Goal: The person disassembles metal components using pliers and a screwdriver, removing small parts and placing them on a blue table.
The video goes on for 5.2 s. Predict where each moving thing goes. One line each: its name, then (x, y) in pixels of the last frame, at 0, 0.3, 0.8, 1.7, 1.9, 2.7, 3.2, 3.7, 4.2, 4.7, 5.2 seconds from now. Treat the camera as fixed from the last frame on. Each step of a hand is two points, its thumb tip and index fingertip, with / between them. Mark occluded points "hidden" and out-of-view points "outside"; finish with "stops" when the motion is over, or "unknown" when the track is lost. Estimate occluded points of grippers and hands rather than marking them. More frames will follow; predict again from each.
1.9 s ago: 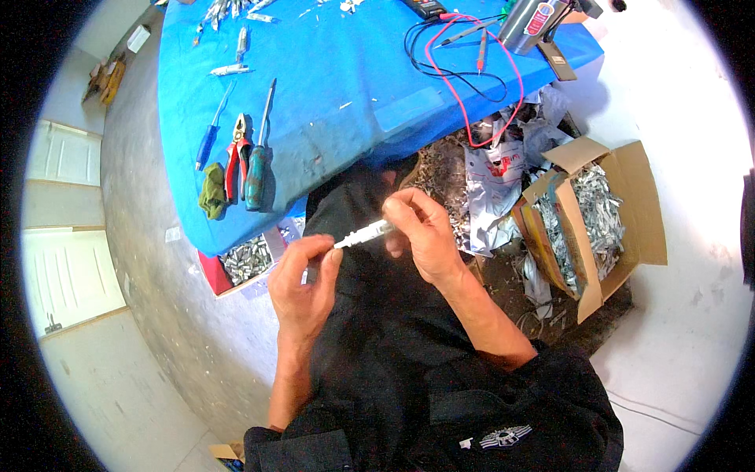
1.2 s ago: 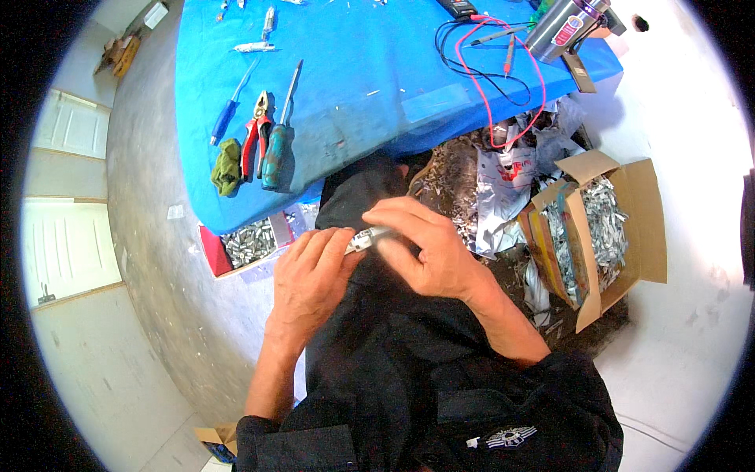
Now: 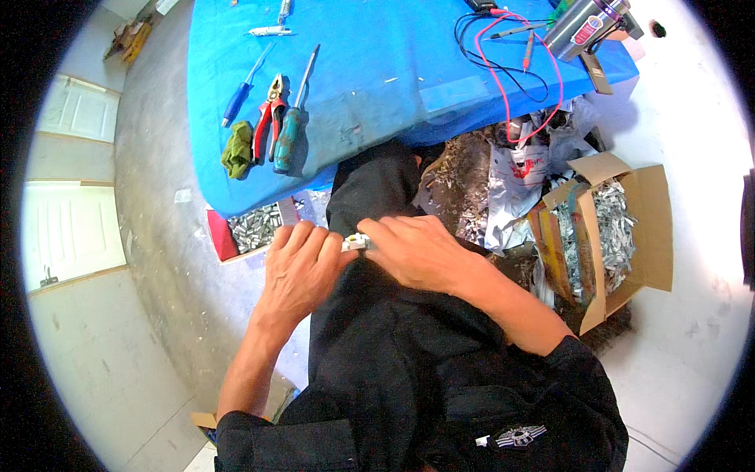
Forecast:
small gray metal component: (367, 242) (355, 240) (352, 231) (354, 229) (352, 227) (343, 230) (340, 235) (354, 256) (346, 236) (352, 237) (344, 246)
white plastic end piece: (352, 243) (342, 240) (341, 234) (343, 234) (342, 233) (329, 235) (327, 242) (339, 256) (369, 262) (314, 245) (314, 233)
left hand: (347, 258)/(334, 244) (341, 250)/(325, 245) (342, 243)/(325, 251) (345, 244)/(332, 253) (346, 243)/(334, 253) (339, 245)/(334, 243) (346, 249)/(335, 245) (333, 265)/(331, 255) (363, 272)/(353, 277) (319, 252)/(317, 246) (323, 237)/(331, 238)
right hand: (369, 257)/(375, 236) (356, 250)/(368, 237) (354, 241)/(366, 231) (352, 240)/(366, 228) (349, 238)/(364, 227) (336, 241)/(340, 225) (334, 245)/(333, 229) (349, 269)/(355, 267) (350, 241)/(354, 231) (344, 243)/(342, 232) (347, 253)/(335, 232)

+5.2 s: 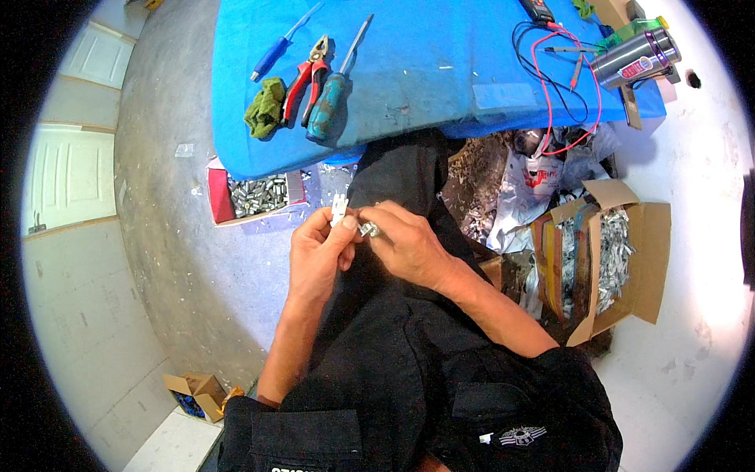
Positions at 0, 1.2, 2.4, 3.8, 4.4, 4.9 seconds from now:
small gray metal component: (368, 229) (377, 220) (546, 108) (516, 171) (521, 172) (555, 163)
white plastic end piece: (339, 210) (344, 218) (330, 208) (338, 159) (342, 153) (366, 155)
left hand: (349, 217)/(355, 218) (359, 227)/(363, 226) (343, 213)/(346, 221) (352, 167)/(355, 165) (352, 161)/(358, 159) (376, 165)/(376, 167)
right hand: (369, 237)/(361, 212) (369, 229)/(363, 204) (519, 120)/(543, 111) (523, 173)/(506, 162) (525, 180)/(514, 163) (560, 171)/(552, 160)

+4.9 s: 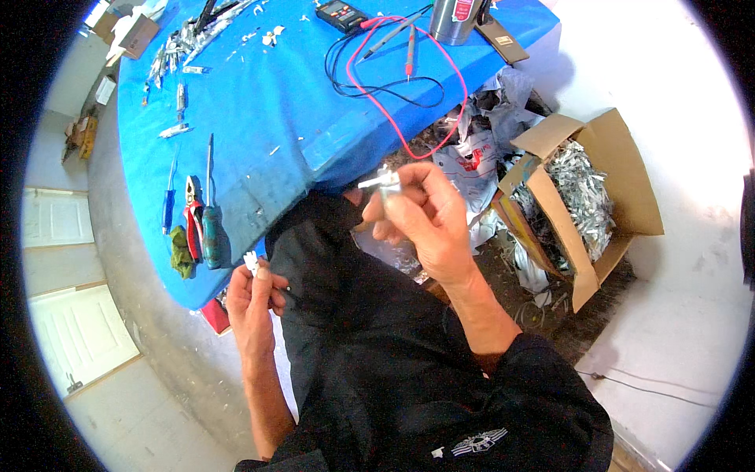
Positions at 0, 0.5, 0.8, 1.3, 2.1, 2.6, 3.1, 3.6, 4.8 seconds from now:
small gray metal component: (390, 186) (374, 135) (374, 136) (372, 163) (392, 209) (414, 218) (400, 221) (362, 208) (338, 242)
white plastic end piece: (251, 262) (276, 269) (276, 273) (273, 276) (259, 263) (253, 252) (248, 248) (232, 201) hidden
left hand: (260, 267)/(266, 264) (281, 275)/(286, 276) (283, 277)/(287, 278) (284, 280)/(286, 279) (261, 270)/(273, 265) (255, 257)/(267, 252) (255, 256)/(262, 248) (254, 213)/(260, 203) (195, 267)/(185, 262)
right hand: (392, 196)/(393, 182) (367, 149)/(373, 148) (369, 142)/(373, 143) (379, 157)/(373, 171) (406, 191)/(380, 224) (424, 196)/(404, 241) (415, 202)/(384, 234) (368, 202)/(359, 211) (336, 257)/(339, 234)

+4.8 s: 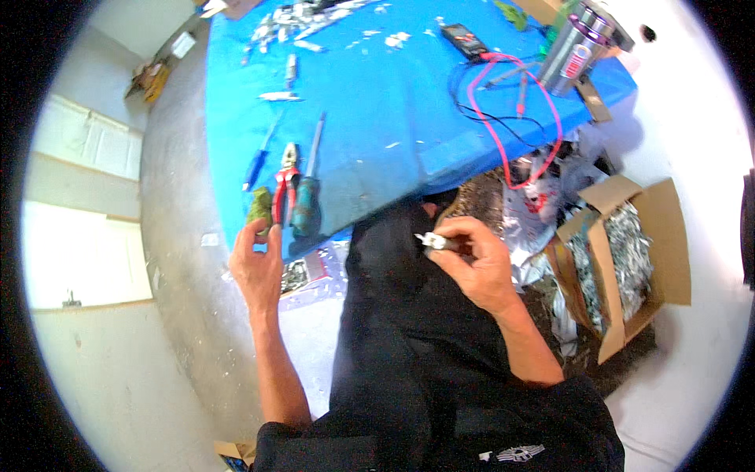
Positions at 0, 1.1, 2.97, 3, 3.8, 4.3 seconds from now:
small gray metal component: (439, 242) (400, 275) (392, 278) stops
red-handled pliers: (288, 176) (288, 176) (336, 300) stops
left hand: (275, 230)/(264, 223) (274, 198)/(265, 202) (342, 328)/(343, 304) (341, 327)/(342, 303) (331, 323)/(332, 306) (324, 318)/(322, 313)
right hand: (433, 255)/(442, 235) (391, 285)/(397, 269) (380, 285)/(386, 263) (380, 285)/(385, 264) (378, 292)/(380, 271) (375, 288)/(380, 273)

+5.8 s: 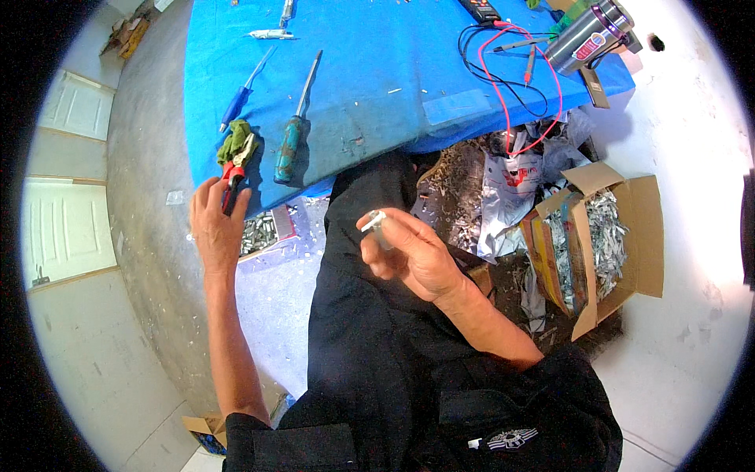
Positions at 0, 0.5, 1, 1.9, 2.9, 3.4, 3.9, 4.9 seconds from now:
small gray metal component: (379, 229) (380, 232) (365, 239) (367, 246) (359, 268) (353, 269) (359, 263) (364, 272)
left hand: (242, 193)/(226, 182) (255, 196)/(241, 178) (341, 253)/(351, 239) (343, 252)/(340, 248) (340, 273)/(340, 274) (340, 274)/(331, 278) (340, 271)/(332, 274) (335, 273)/(328, 281)
right hand: (389, 221)/(363, 226) (387, 219)/(359, 229) (371, 236)/(358, 239) (362, 255)/(360, 224) (364, 269)/(362, 253) (365, 271)/(357, 255) (368, 267)/(361, 250) (360, 285)/(357, 266)

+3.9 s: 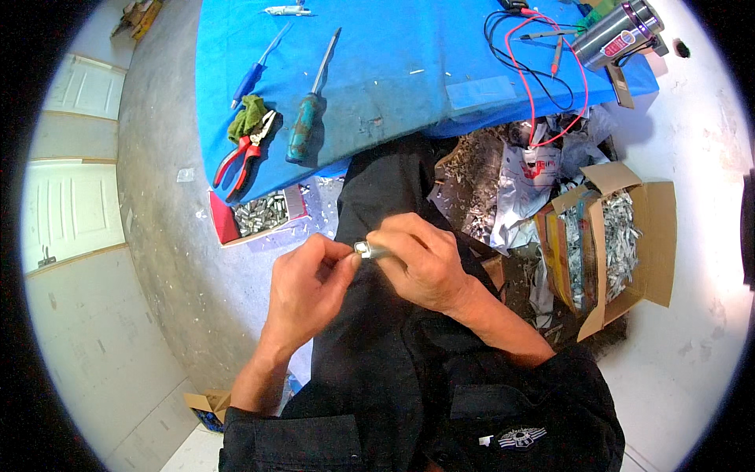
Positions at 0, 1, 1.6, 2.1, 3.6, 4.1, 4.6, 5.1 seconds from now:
small gray metal component: (372, 250) (376, 260) (378, 259) (383, 259) (397, 147) stops
teal-handled screwdriver: (307, 111) (307, 111) (307, 111) (307, 111) (300, 167) (299, 226) (296, 226) (283, 215)
left hand: (352, 258)/(343, 261) (346, 259)/(338, 267) (350, 266)/(342, 266) (353, 267)/(346, 264) (290, 197)/(281, 173) (282, 262)/(284, 222) (274, 260)/(284, 218) (261, 254)/(264, 207)
right hand: (380, 255)/(375, 237) (372, 273)/(369, 253) (372, 272)/(373, 255) (373, 266)/(375, 252) (387, 152)/(401, 140) stops

